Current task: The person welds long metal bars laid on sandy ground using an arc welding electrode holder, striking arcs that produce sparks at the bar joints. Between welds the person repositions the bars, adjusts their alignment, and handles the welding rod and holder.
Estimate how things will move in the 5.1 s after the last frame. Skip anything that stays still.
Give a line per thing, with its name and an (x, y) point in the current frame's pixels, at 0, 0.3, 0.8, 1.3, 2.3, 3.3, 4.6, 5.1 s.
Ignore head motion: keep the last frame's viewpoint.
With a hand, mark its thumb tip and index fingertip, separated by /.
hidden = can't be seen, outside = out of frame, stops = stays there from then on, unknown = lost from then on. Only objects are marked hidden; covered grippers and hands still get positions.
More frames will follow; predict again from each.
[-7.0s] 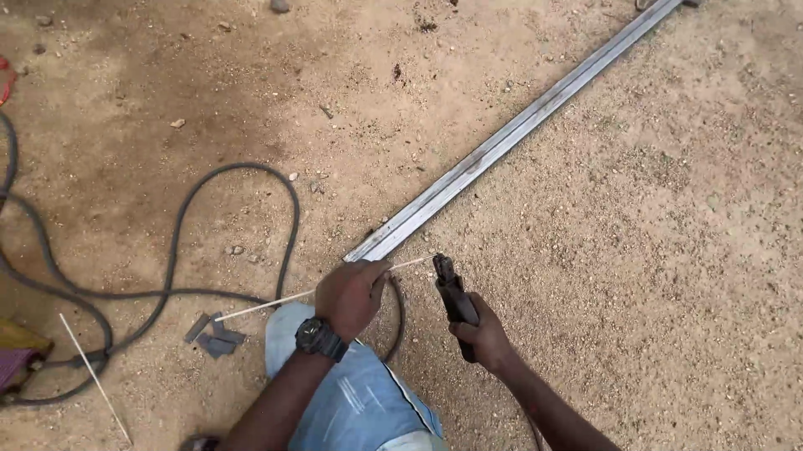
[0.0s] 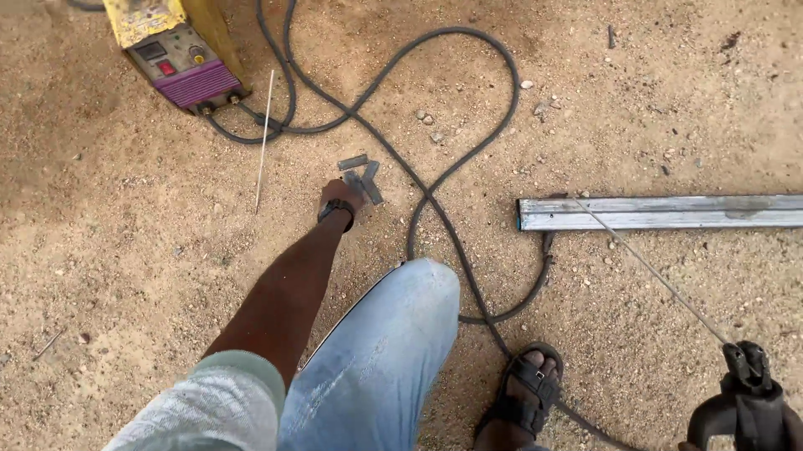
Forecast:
black electrode holder: (755, 407) (775, 404) (769, 421) (744, 418) (719, 418) (715, 424) hidden hidden
thin welding rod: (650, 271) (690, 256) (715, 268) (696, 283) (669, 289) (661, 296) hidden hidden
small flat gray metal plate: (354, 183) (421, 189) (519, 208) (521, 210) (523, 208) (523, 209) (522, 224) (531, 226)
left hand: (359, 188)/(343, 193) (423, 190)/(418, 193) (518, 215)/(518, 207) (515, 214)/(516, 205) (531, 223)/(530, 220) (526, 219)/(524, 213) (526, 232)/(522, 218) (536, 233)/(531, 219)
right hand: (725, 420)/(767, 370) (703, 431)/(789, 398) (705, 425)/(774, 413) (690, 424)/(719, 406) (671, 431)/(701, 408) (666, 437)/(704, 413) unknown

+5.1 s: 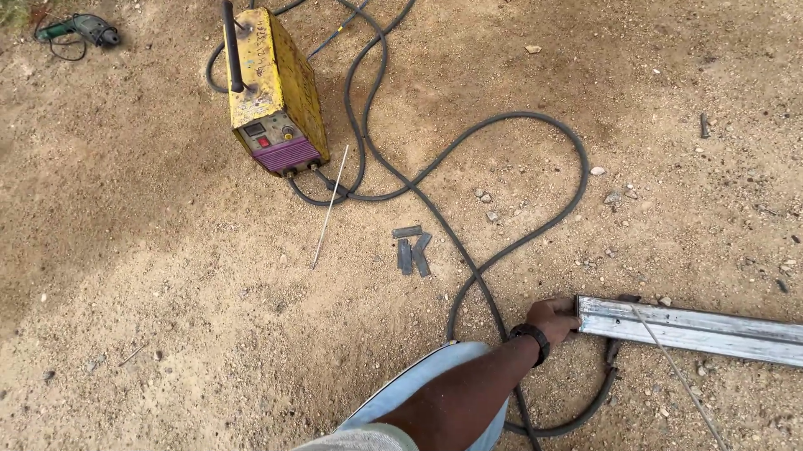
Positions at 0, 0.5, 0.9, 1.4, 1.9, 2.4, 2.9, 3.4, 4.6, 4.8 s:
thin welding rod: hidden hidden (657, 379) (697, 399) (659, 391) (617, 374) (608, 371) (606, 370) (643, 386) (650, 379)
left hand: (581, 322)/(578, 304) (571, 322)/(569, 304) (569, 317)/(566, 301) (574, 319)/(563, 299) (575, 317)/(554, 296) stops

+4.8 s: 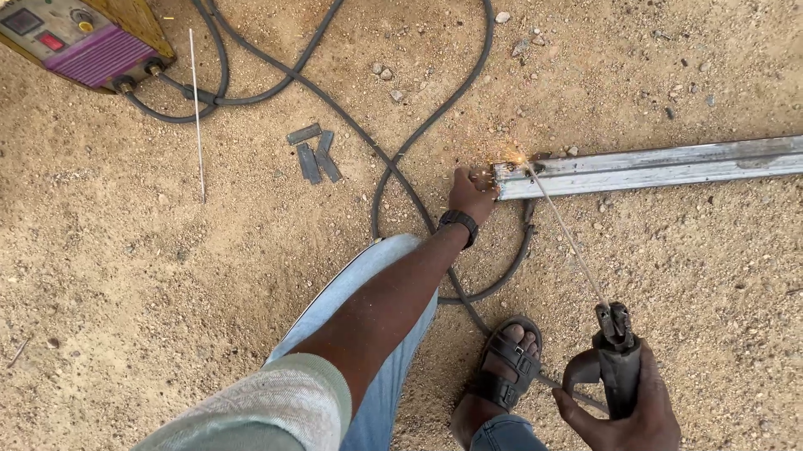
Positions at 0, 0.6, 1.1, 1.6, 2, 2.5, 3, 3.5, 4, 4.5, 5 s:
black electrode holder: (617, 363) (589, 355) (589, 355) (599, 359) (590, 353) (595, 353) (622, 433) (587, 410) (584, 409) stops
thin welding rod: (567, 236) (538, 239) (537, 238) (548, 231) (537, 237) (546, 235) (569, 290) (537, 277) (535, 278) (534, 276) (543, 284)
left hand: (496, 192)/(476, 179) (496, 192)/(477, 178) (499, 192)/(476, 181) (500, 191)/(476, 177) (496, 190)/(479, 179) (498, 191)/(478, 179) (497, 190)/(482, 184) (493, 190)/(480, 185) (485, 160)/(480, 173) (479, 135)/(470, 159) (494, 304)/(499, 313)
right hand: (559, 391)/(619, 339) (540, 384)/(616, 335) (540, 385)/(615, 335) (541, 385)/(614, 335) (539, 386)/(613, 334) (541, 385)/(612, 334) (577, 449)/(623, 401) (546, 440)/(617, 392) (537, 435)/(612, 388) stops

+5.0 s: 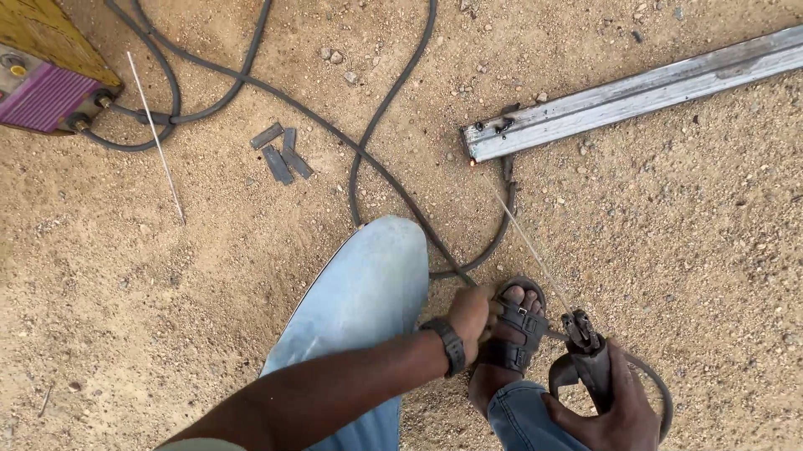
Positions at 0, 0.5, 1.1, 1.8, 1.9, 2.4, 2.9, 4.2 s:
black electrode holder: (590, 361) (573, 356) (571, 355) (573, 358) (595, 362) (728, 413) (733, 430) (573, 325)
thin welding rod: (531, 248) (513, 242) (512, 241) (517, 247) (539, 243) (722, 263) (739, 289) (506, 213)
long silver metal bar: (715, 70) (715, 70) (715, 70) (715, 70) (715, 70) (778, 67) outside (695, 66)
left hand: (486, 277)/(492, 286) (551, 364)/(558, 388) (549, 366)/(556, 388) (548, 365)/(553, 386) (542, 366)/(541, 381) (574, 162)/(561, 132) (580, 135)/(575, 102) (558, 111)/(561, 93)
right hand: (550, 400)/(616, 341) (533, 394)/(595, 331) (532, 390)/(593, 330) (536, 395)/(602, 336) (547, 396)/(614, 339) (639, 405)/(704, 382) (654, 416)/(715, 403) (536, 369)/(597, 296)

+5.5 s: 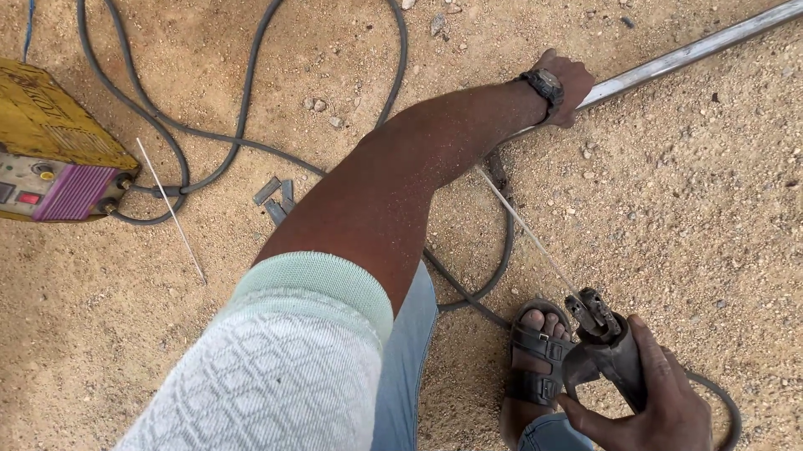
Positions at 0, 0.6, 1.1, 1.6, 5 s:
black electrode holder: (611, 348) (599, 349) (699, 412) outside hidden
thin welding rod: (527, 232) (513, 238) (573, 277) hidden hidden
long silver metal bar: (690, 54) (687, 53) (699, 45) (746, 20) (456, 236)
left hand: (562, 122)/(564, 99) (561, 119)/(562, 98) (563, 115)/(568, 90) (596, 105)/(597, 74) unknown
right hand: (568, 398)/(638, 319) (564, 402)/(625, 317) (719, 426)/(749, 363) outside unknown

